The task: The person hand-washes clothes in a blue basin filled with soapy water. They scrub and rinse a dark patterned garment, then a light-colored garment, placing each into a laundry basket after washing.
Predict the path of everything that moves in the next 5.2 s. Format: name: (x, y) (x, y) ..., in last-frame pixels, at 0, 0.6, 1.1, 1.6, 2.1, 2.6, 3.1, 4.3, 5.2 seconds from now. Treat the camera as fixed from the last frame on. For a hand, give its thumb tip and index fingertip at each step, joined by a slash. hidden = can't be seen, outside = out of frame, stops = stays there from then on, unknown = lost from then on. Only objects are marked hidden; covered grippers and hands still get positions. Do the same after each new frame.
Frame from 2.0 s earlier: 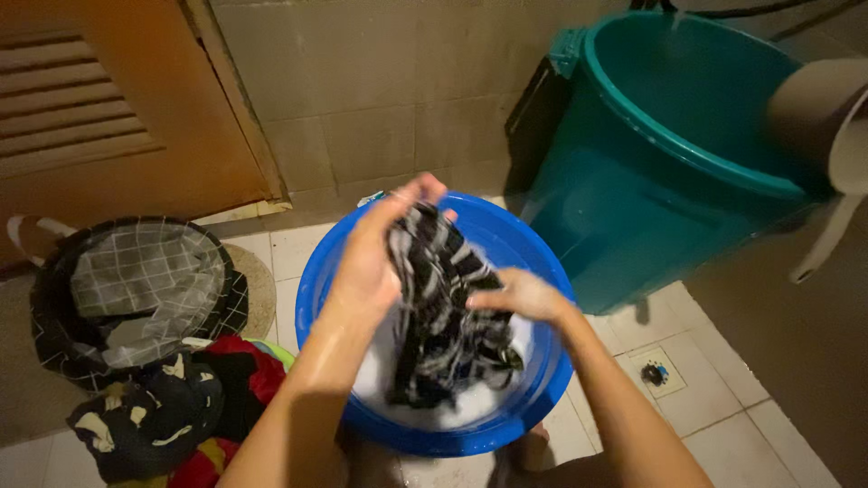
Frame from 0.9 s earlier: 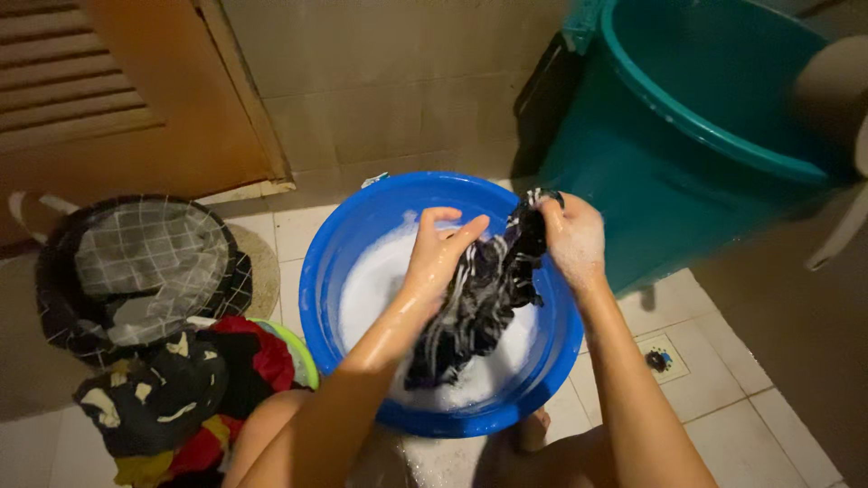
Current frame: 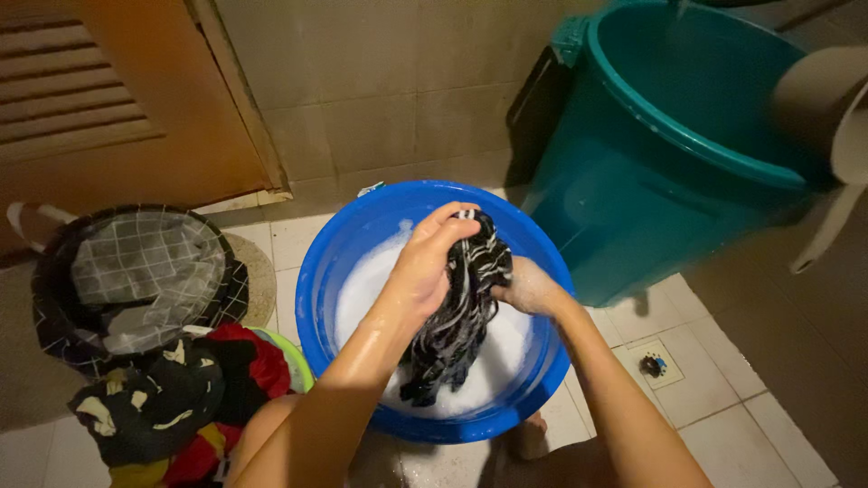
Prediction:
black garment with white stripes: (457, 309) (499, 323) (469, 327) (468, 319) (431, 290) (469, 354) (465, 322) (454, 293) (463, 328)
left hand: (473, 225)/(480, 215) (439, 233)/(436, 250) (478, 233)/(493, 240) (502, 254)/(499, 252) (378, 182)/(403, 171) (439, 248)/(465, 242) (501, 240)/(490, 227) (398, 206)/(405, 210) (480, 287)/(477, 274)
right hand: (493, 293)/(486, 270) (410, 269)/(417, 274) (508, 214)/(513, 229) (493, 233)/(481, 251) (477, 284)/(472, 272) (420, 238)/(435, 252) (521, 213)/(529, 225) (512, 232)/(479, 225) (514, 220)/(522, 235)

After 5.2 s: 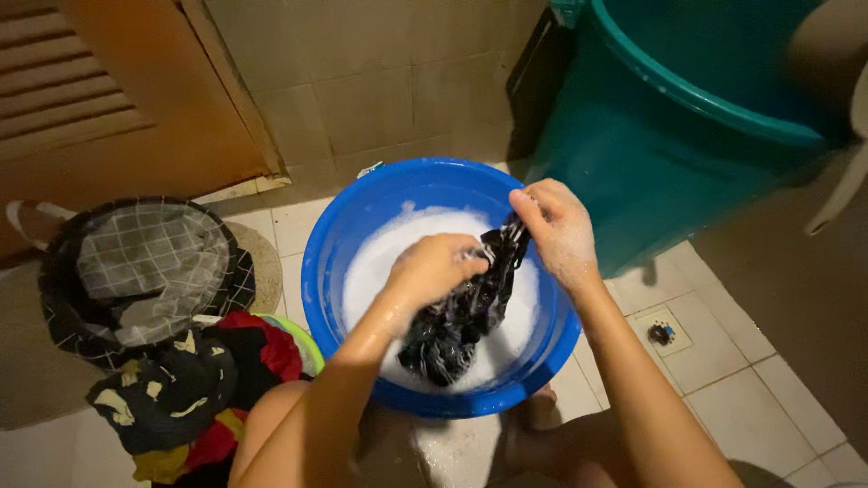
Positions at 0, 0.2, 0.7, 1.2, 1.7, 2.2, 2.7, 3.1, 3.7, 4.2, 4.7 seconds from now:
black garment with white stripes: (468, 309) (473, 290) (433, 276) (456, 339) (444, 308) (442, 300) (447, 320) (421, 308) (433, 331) (435, 298) (420, 298)
left hand: (484, 267)/(481, 255) (472, 237)/(468, 243) (344, 153)/(378, 143) (427, 211)/(450, 223) (418, 223)/(418, 232) (442, 251)/(426, 229) (442, 262)/(426, 253) (426, 280)/(416, 281) (405, 273)/(404, 269) (438, 253)/(436, 246) (387, 181)/(402, 167)
right hand: (516, 197)/(526, 213) (514, 209)/(522, 229) (477, 292)/(493, 289) (419, 241)/(420, 246) (492, 236)/(512, 251) (462, 253)/(476, 242) (467, 267)/(474, 269) (440, 209)/(447, 216) (452, 287)/(451, 283) (447, 225)/(458, 232) (461, 273)/(454, 265)

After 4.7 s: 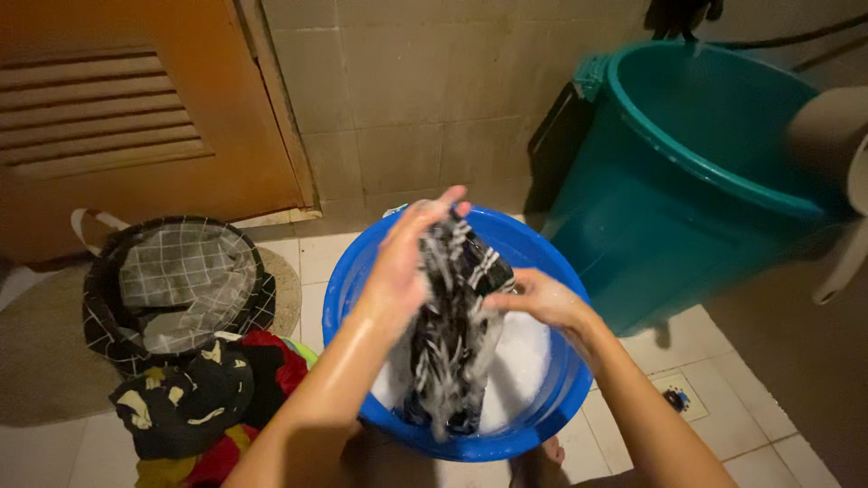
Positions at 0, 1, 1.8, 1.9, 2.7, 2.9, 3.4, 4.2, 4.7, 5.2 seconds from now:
black garment with white stripes: (452, 319) (491, 312) (467, 292) (461, 285) (499, 309) (486, 314) (477, 302) (483, 331) (484, 325) (461, 308)
left hand: (438, 206)/(451, 197) (492, 222)/(492, 233) (439, 187)/(446, 184) (393, 179)/(406, 179) (500, 244)/(496, 240) (510, 252)/(506, 249) (479, 208)/(482, 200) (475, 233)/(485, 235) (518, 277)/(516, 270) (451, 184)/(452, 186)
right hand: (490, 301)/(482, 293) (543, 211)/(547, 234) (501, 299)/(495, 291) (526, 258)/(515, 246) (560, 210)/(561, 235) (547, 222)/(542, 233) (483, 315)/(479, 295) (494, 217)/(499, 218) (499, 249)/(502, 267) (478, 323)/(464, 286)

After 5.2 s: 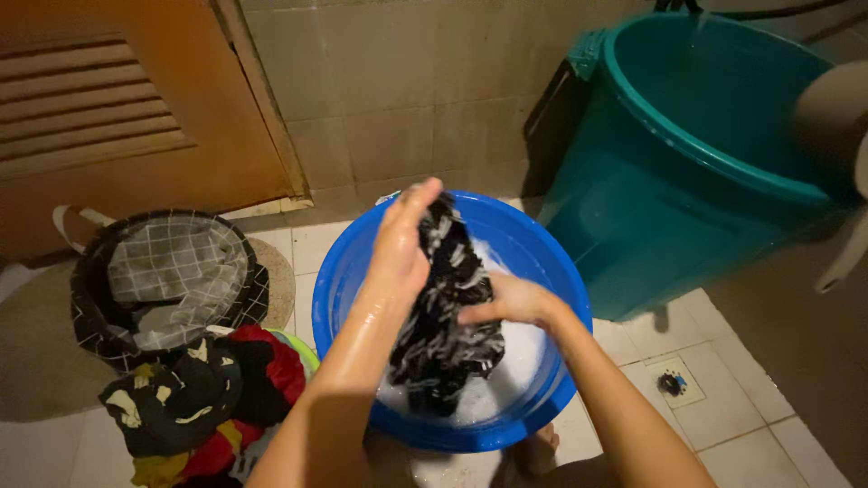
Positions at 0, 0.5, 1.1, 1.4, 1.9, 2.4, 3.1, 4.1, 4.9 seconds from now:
black garment with white stripes: (445, 312) (444, 294) (479, 310) (468, 314) (452, 294) (474, 344) (476, 328) (475, 330) (449, 278)
left hand: (430, 184)/(432, 185) (420, 225)/(445, 224) (462, 222)/(459, 213) (500, 255)/(502, 256) (388, 193)/(392, 193) (460, 240)/(473, 241) (471, 287)/(485, 298) (450, 240)/(482, 239) (402, 219)/(446, 216)
right hand: (464, 326)/(450, 286) (439, 251)/(437, 243) (525, 212)/(527, 229) (493, 242)/(495, 255) (494, 278)/(496, 280) (453, 241)/(461, 243) (486, 252)/(467, 249) (454, 236)/(453, 236) (518, 265)/(483, 281)

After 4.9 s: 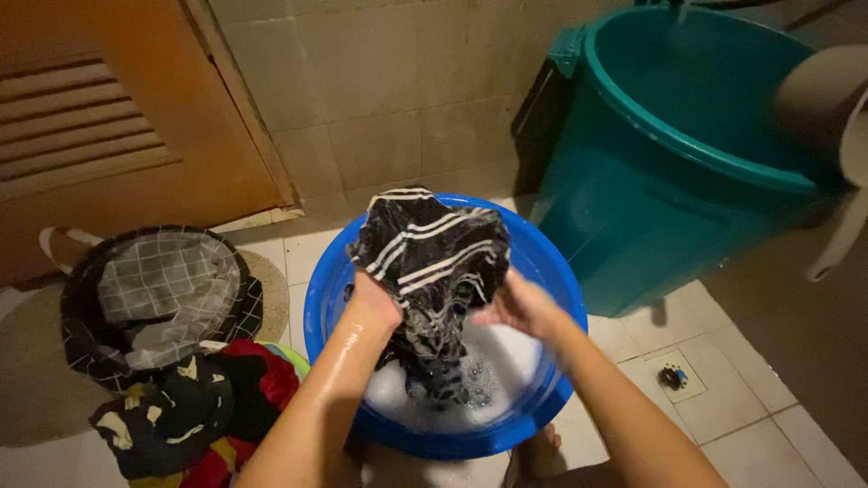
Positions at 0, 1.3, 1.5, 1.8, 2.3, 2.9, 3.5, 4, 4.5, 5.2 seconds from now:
black garment with white stripes: (431, 278) (419, 282) (429, 301) (458, 321) (437, 303) (422, 339) (416, 313) (446, 321) (439, 298) (420, 328)
left hand: (379, 222)/(424, 216) (331, 216)/(369, 215) (385, 230)/(415, 226) (444, 245)/(466, 241) (409, 267)/(421, 253) (421, 290)/(438, 285) (411, 249)/(427, 240) (444, 255)/(451, 247) (392, 293)/(402, 287) (346, 226)/(372, 220)
right hand: (500, 261)/(467, 278) (515, 230)/(523, 218) (452, 223)/(458, 238) (450, 224)/(462, 228) (584, 209)/(563, 228) (472, 283)/(462, 301) (415, 250)/(413, 253) (490, 208)/(491, 210) (551, 214)/(539, 232) (508, 351)/(495, 313)

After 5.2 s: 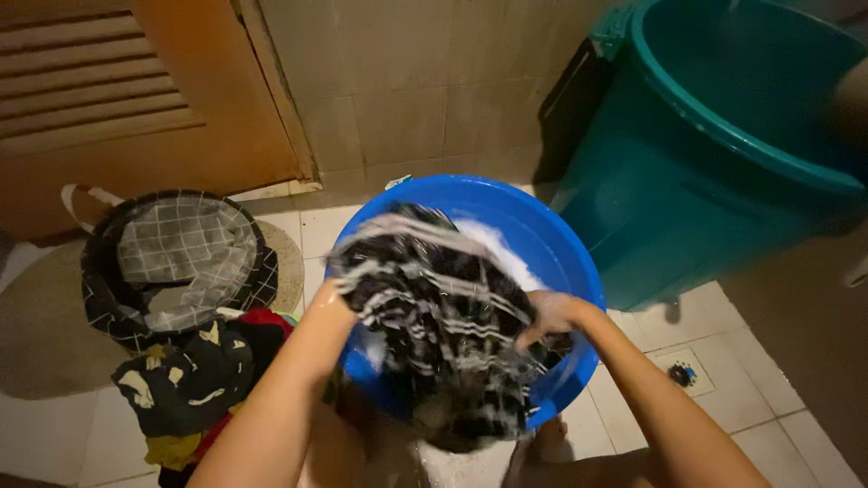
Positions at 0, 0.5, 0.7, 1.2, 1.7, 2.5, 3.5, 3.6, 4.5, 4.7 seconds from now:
black garment with white stripes: (441, 319) (430, 265) (465, 319) (455, 278) (438, 274) (434, 259) (503, 298) (501, 293) (475, 286) (466, 325)
left hand: (375, 211)/(401, 206) (437, 222)/(461, 216) (446, 234)/(469, 232) (435, 214)/(470, 225) (391, 215)/(428, 208) (329, 197)/(376, 189) (452, 212)/(502, 219) (429, 200)/(479, 204) (412, 222)/(436, 220) (450, 239)/(471, 239)
right hand: (526, 348)/(513, 308) (420, 256)/(416, 238) (440, 219)/(442, 222) (559, 228)/(555, 238) (486, 269)/(463, 276) (561, 262)/(553, 242) (601, 208)/(591, 216) (611, 216)/(608, 225) (531, 198)/(532, 214) (424, 272)/(439, 267)

